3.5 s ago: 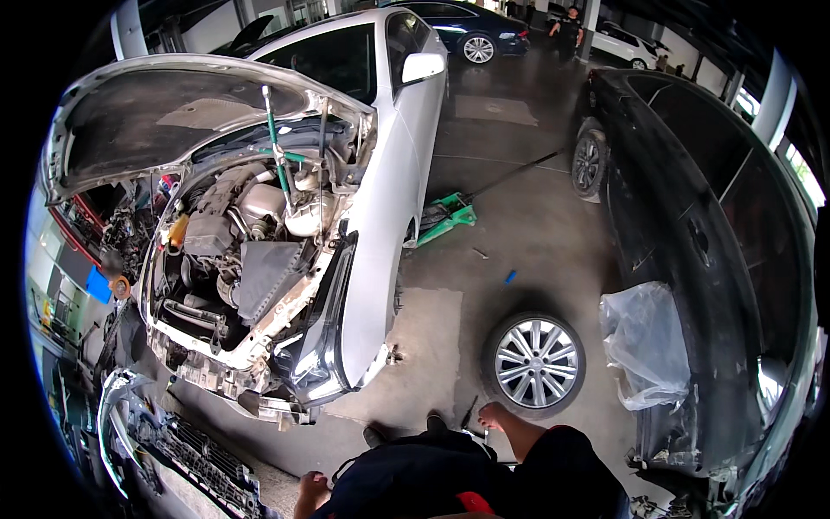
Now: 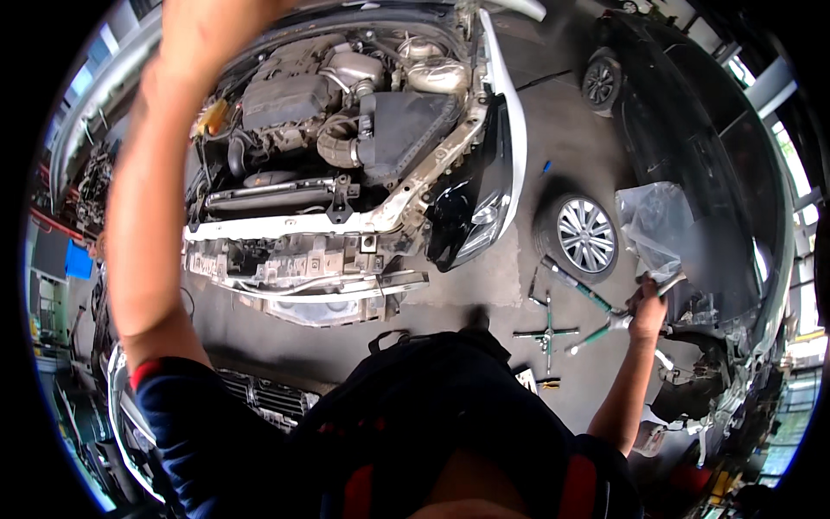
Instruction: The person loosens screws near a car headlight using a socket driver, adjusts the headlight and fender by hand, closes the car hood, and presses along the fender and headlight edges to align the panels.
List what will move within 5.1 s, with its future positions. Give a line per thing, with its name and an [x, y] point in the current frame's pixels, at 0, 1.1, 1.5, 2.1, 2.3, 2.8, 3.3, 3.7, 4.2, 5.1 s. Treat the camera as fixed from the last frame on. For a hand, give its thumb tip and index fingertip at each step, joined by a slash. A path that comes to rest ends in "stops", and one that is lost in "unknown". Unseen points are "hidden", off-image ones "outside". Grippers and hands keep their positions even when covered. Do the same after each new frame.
white car hood: hidden [336, 131] [335, 139] [326, 142] [323, 145] [325, 146] [324, 146] [323, 145] [325, 146] [364, 154]
green cross lug wrench: [617, 319] [576, 409] [571, 403] [546, 383] [536, 384] [526, 385] [525, 382] [520, 375] [513, 379] [561, 375]
right hand: [647, 271]/[638, 280] [595, 384]/[589, 389] [590, 381]/[583, 385] [564, 364]/[558, 370] [554, 367]/[549, 372] [546, 372]/[542, 377] [544, 358]/[539, 364] [538, 353]/[534, 359] [533, 361]/[526, 365] [565, 370]/[560, 373]

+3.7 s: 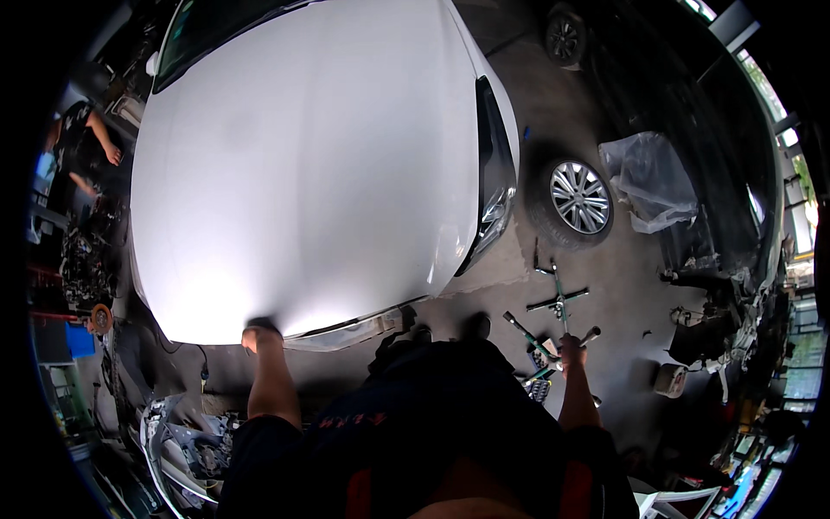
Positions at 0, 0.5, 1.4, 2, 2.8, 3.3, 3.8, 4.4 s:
white car hood: [301, 169] [306, 170] [361, 176] [445, 48] stops
green cross lug wrench: [552, 361] [547, 366] [588, 351] [592, 301] [549, 274] [552, 265] stops
left hand: [249, 333]/[257, 325] [245, 333]/[255, 331] [420, 217]/[416, 183] [398, 206]/[385, 185] [336, 199]/[295, 196] [364, 215]/[330, 211] [417, 216]/[389, 197] [444, 194]/[412, 187]
right hand: [564, 334]/[561, 341] [561, 342]/[555, 346] [589, 341]/[585, 344] [582, 301]/[578, 303] [543, 267]/[542, 271] [553, 294]/[552, 298] [582, 252]/[581, 254] [588, 171]/[589, 177]

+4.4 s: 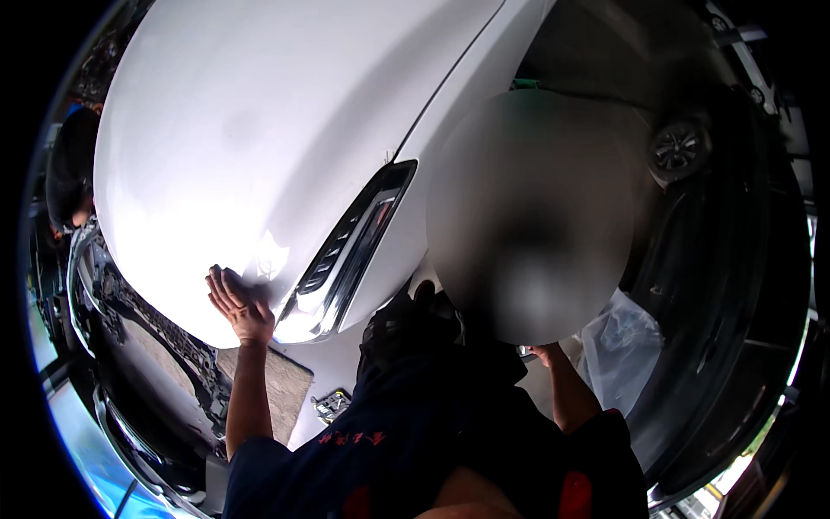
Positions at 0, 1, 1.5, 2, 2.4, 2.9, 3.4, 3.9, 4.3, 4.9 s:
left hand: [257, 287]/[220, 270] [326, 164]/[303, 129] [329, 163]/[307, 133] [336, 158]/[313, 130] [341, 156]/[316, 130] [332, 156]/[307, 128] stops
right hand: [527, 327]/[523, 332] [360, 133]/[396, 146] [339, 170]/[380, 170] [346, 186]/[375, 185] [341, 178]/[368, 182] [356, 141]/[373, 152] [393, 152]/[389, 151] stops

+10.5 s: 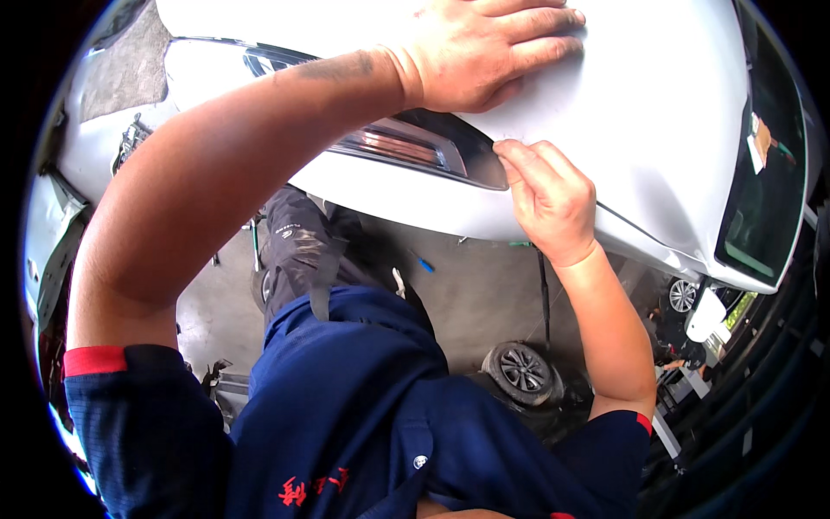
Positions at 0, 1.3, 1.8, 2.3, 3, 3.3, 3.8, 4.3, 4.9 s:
left hand: [528, 73]/[580, 36] [531, 71]/[580, 34] [530, 72]/[580, 33] [538, 77]/[582, 38] [535, 78]/[590, 40] [533, 75]/[582, 39] [522, 69]/[585, 46] [506, 65]/[568, 39] [508, 66]/[565, 37]
right hand: [514, 157]/[508, 147] [514, 158]/[507, 146] [531, 165]/[516, 152] [528, 159]/[533, 154] [516, 161]/[534, 165] [517, 165]/[534, 168] [511, 157]/[531, 165] [504, 145]/[519, 141] [503, 139]/[519, 136]

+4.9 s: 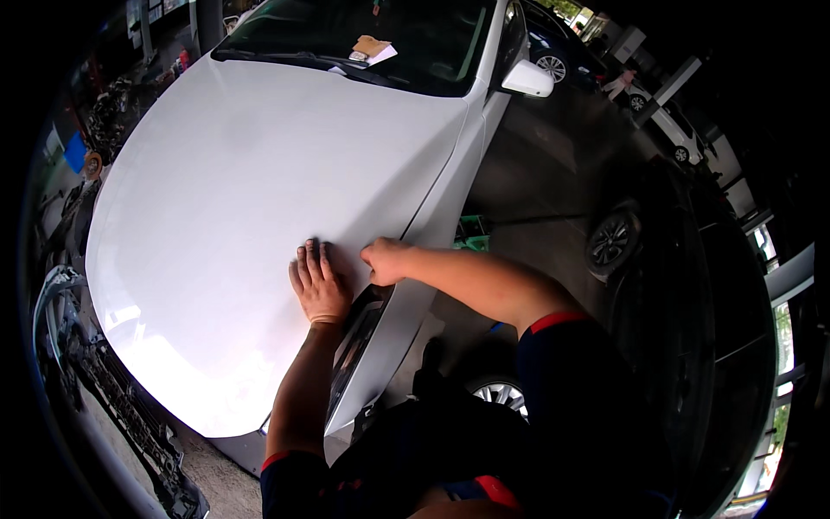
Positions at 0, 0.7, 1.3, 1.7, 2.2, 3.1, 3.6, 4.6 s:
right hand: [374, 277]/[375, 267] [374, 272]/[376, 264] [374, 275]/[376, 266] [375, 277]/[377, 266] [376, 276]/[376, 266] [376, 278]/[375, 271] [389, 261]/[389, 254] [382, 268]/[385, 257]

